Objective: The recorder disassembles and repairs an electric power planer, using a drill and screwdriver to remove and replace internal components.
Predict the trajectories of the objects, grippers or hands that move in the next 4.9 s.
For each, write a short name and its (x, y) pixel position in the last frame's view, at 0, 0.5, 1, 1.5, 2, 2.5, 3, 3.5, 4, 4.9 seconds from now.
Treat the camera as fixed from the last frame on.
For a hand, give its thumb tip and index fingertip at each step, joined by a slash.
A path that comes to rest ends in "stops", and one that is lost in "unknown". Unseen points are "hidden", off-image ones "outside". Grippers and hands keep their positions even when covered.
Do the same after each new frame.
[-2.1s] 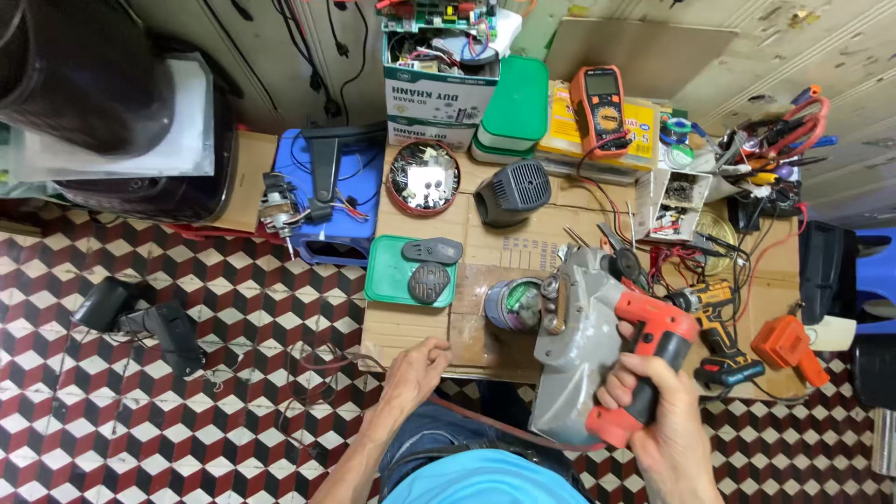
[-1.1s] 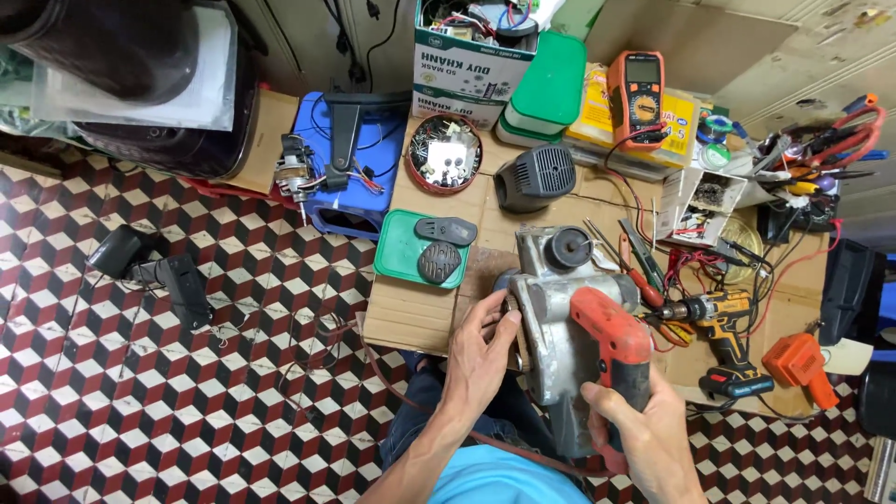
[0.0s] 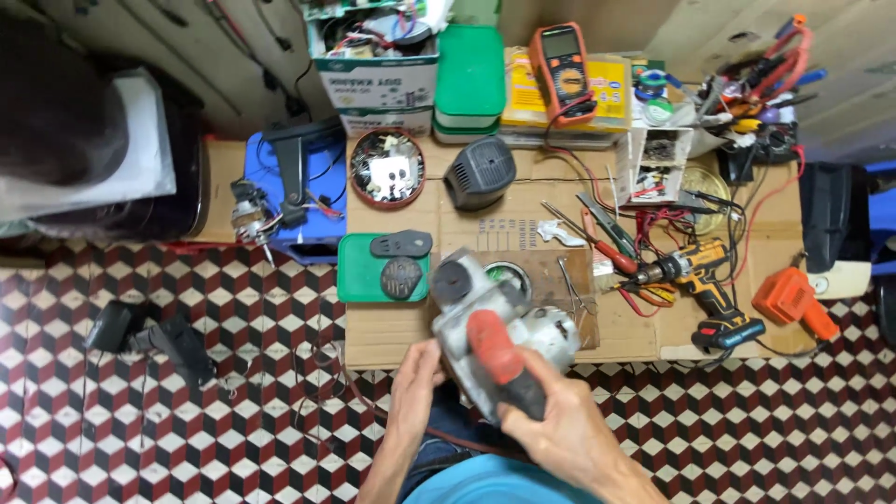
grey power planer with red handle: (493, 336) (476, 358) (482, 364) (488, 356) (593, 331) (611, 330) (610, 331) (604, 341) (614, 329) (626, 328)
round tin can with white and green contents: (505, 280) (505, 280) (505, 280) (505, 280) (505, 280) (500, 287) (463, 278) (474, 258) (478, 276) (555, 166)
left hand: (429, 346)/(446, 343) (378, 310)/(409, 307) (398, 302)/(402, 310) (412, 299)/(410, 313) (472, 326)/(453, 298) (507, 320)/(486, 251) (484, 299)/(441, 243) (491, 287)/(451, 226) (490, 301)/(457, 243) (563, 197)/(547, 130)
right hand: (504, 406)/(507, 346) (496, 439)/(479, 378) (502, 466)/(493, 390) (515, 432)/(506, 370) (612, 361)/(619, 356) (633, 347)/(642, 350) (628, 346)/(634, 352) (627, 352)/(633, 359) (646, 337)/(646, 328) (642, 361)/(641, 360)

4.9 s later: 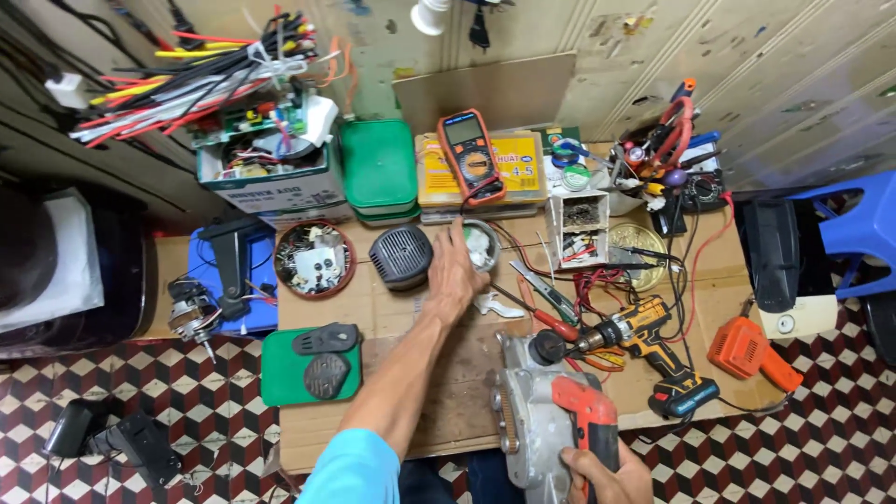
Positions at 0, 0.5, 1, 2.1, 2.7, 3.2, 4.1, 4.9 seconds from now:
grey power planer with red handle: (553, 413) (549, 417) (479, 390) (454, 365) (467, 353) (444, 365) (458, 370) (469, 317)
round tin can with white and green contents: (475, 246) (457, 240) stops
left hand: (484, 278)/(456, 217) (452, 303)/(421, 276) (474, 450)/(481, 429) (460, 427)/(408, 397) (461, 422)/(416, 376) (440, 448)/(405, 378) (458, 435)/(443, 404) (477, 403)/(446, 358)
right hand: (569, 451)/(572, 447) (583, 433)/(578, 421) (529, 395)/(508, 379) (484, 401)/(479, 407) (479, 409)/(469, 428) (428, 422)/(413, 422) (471, 411)/(464, 402) (483, 369)/(479, 354)

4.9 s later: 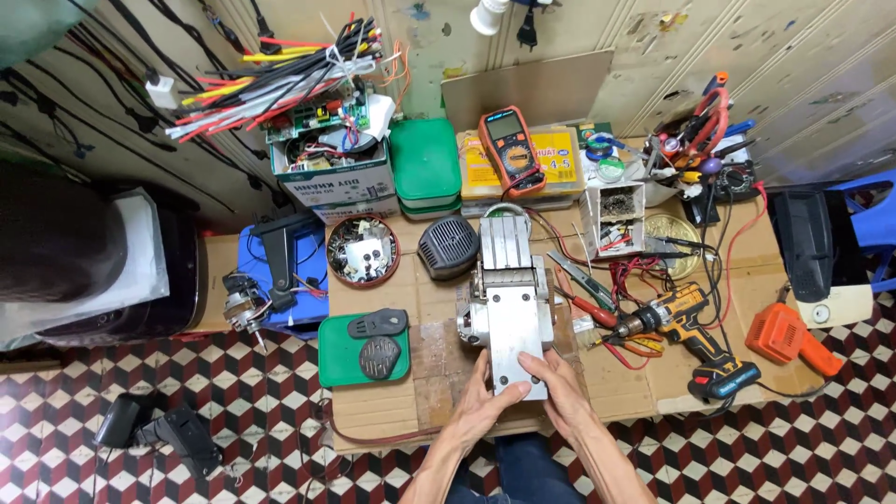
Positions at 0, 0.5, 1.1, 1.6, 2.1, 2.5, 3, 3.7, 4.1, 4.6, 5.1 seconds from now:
grey power planer with red handle: (510, 308) (506, 309) (508, 311) (495, 312) (497, 317) (517, 333) (508, 362) (483, 365) (510, 368) (511, 366) (502, 369)
left hand: (525, 388)/(487, 349) (521, 389)/(474, 352) (517, 383)/(483, 353) (500, 378)/(487, 353) (507, 386)/(492, 357) (524, 408)/(480, 373) (529, 449)/(476, 417) (486, 452)/(481, 426) (530, 458)/(477, 418) (532, 456)/(477, 414) (486, 441)/(500, 421)
right hand: (527, 356)/(519, 344) (524, 352)/(517, 351) (525, 352)/(520, 353) (533, 363)/(524, 358) (506, 357)/(501, 361) (527, 382)/(517, 376) (534, 415)/(519, 407) (490, 422)/(490, 417) (534, 427)/(519, 421) (538, 423)/(523, 413) (499, 421)/(515, 413)

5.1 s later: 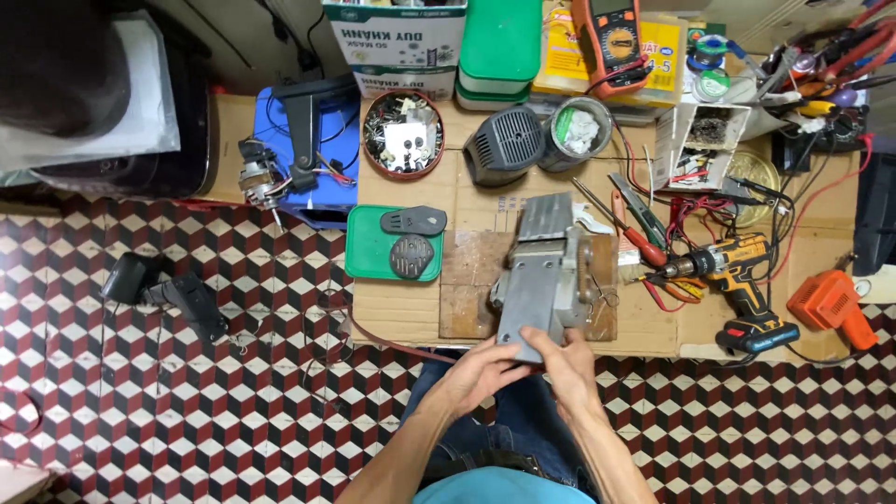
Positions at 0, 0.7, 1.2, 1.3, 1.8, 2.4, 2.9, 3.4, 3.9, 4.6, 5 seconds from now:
grey power planer with red handle: (540, 280) (515, 276) (527, 281) (516, 279) (502, 271) (545, 275) stops
reddish planer power cord: (392, 344) (392, 344) (409, 355) (409, 371) outside outside outside outside outside outside outside
left hand: (513, 347)/(527, 331) (508, 342)/(527, 332) (476, 375)/(472, 347) (440, 372)/(436, 363) (401, 470)/(395, 468) (616, 449)/(621, 469) outside outside outside outside outside
right hand: (529, 330)/(542, 325) (513, 337)/(544, 308) (535, 343)/(552, 322) (528, 342)/(547, 321) (512, 335)/(538, 312) (595, 489)/(610, 451) outside outside outside outside outside

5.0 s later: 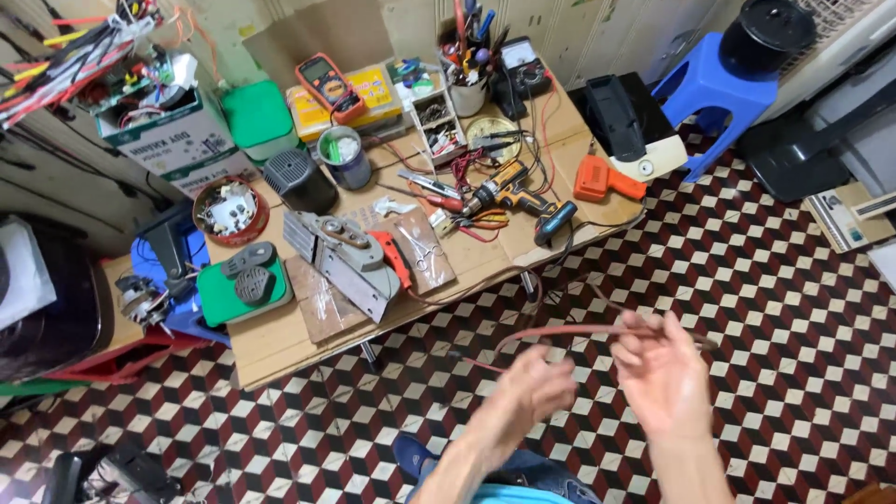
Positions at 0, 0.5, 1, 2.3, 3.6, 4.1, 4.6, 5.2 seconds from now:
reddish planer power cord: (581, 330) (643, 386) (600, 376) (625, 159) (576, 113) (576, 147) (489, 311) (571, 146)
left hand: (547, 367)/(563, 380) (541, 329)/(558, 336) (548, 292)/(562, 293) (476, 245)/(475, 242) (503, 228)/(507, 228) (452, 355)/(451, 350) (420, 310)/(413, 330) (424, 254)/(398, 255)
right hand: (672, 316)/(653, 325) (762, 395)/(745, 398) (753, 398)/(754, 400) (751, 72)/(757, 62) (527, 92)/(529, 96) (520, 116)/(522, 110) (524, 127)/(528, 120) (525, 129)/(530, 121)

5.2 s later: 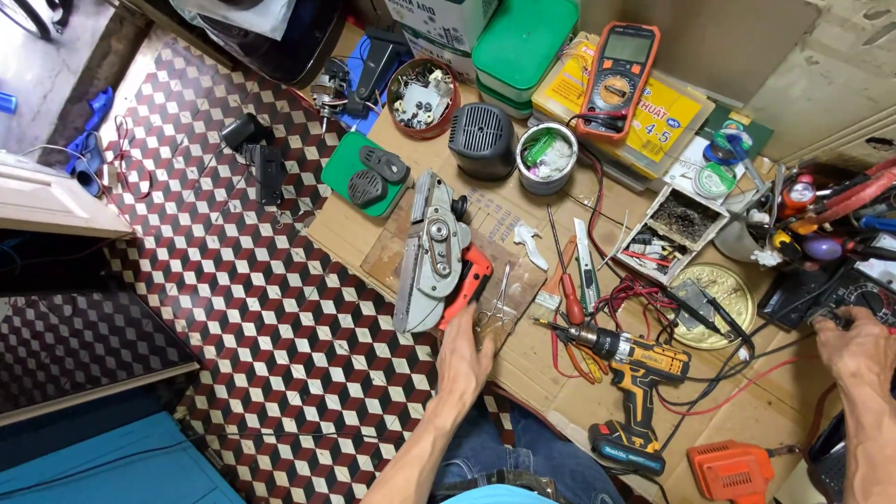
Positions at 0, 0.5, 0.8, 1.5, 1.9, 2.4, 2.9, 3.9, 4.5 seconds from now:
grey power planer with red handle: (441, 256) (440, 259) (446, 264) (439, 260) (441, 256) (454, 253) (454, 253) (457, 246) (451, 244)
reddish planer power cord: (819, 413) (818, 411) (735, 406) (524, 394) (523, 392) (517, 395) (509, 392) (493, 369) (493, 369)
left hand: (491, 337)/(473, 308) (453, 331)/(427, 343) (436, 320)/(428, 321) (430, 304)/(418, 293) (435, 301)/(423, 288) (442, 307)/(431, 299) (442, 307)/(433, 298) (444, 305)/(424, 302) (440, 302)/(443, 300)
right hand: (816, 317)/(841, 315) (814, 315)/(834, 320) (826, 317)/(856, 310) (844, 316)/(859, 301) (845, 317)/(863, 303) (829, 309)/(849, 298) (814, 307)/(836, 299) (491, 268)/(506, 277) (474, 255)/(500, 271)

